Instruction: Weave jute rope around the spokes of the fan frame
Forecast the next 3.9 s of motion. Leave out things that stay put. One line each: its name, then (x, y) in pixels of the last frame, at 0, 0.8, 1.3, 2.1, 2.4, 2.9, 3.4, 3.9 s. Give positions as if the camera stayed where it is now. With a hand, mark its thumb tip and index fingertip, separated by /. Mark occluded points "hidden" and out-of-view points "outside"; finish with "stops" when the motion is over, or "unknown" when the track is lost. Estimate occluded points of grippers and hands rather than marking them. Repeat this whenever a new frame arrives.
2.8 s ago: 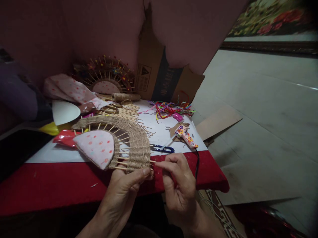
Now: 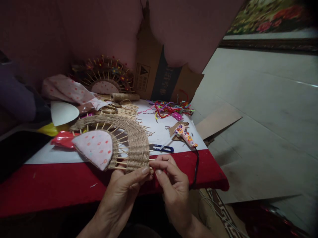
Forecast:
jute-woven fan frame with polka-dot center: (114, 142) (114, 143) (115, 142) (116, 140) (116, 134) (120, 134) (120, 134) (130, 135)
left hand: (150, 167)/(149, 154) (150, 167)/(146, 150) (149, 169)/(145, 153) (134, 157)/(132, 138) (128, 157)/(129, 135) (132, 157)/(132, 134) (135, 159)/(133, 137) (147, 168)/(152, 152)
right hand: (160, 170)/(152, 165) (155, 169)/(152, 162) (155, 157)/(156, 148) (165, 150)/(165, 158) (186, 163)/(176, 163) (183, 173)/(168, 168) (189, 162)/(180, 155) (179, 127)/(160, 129)

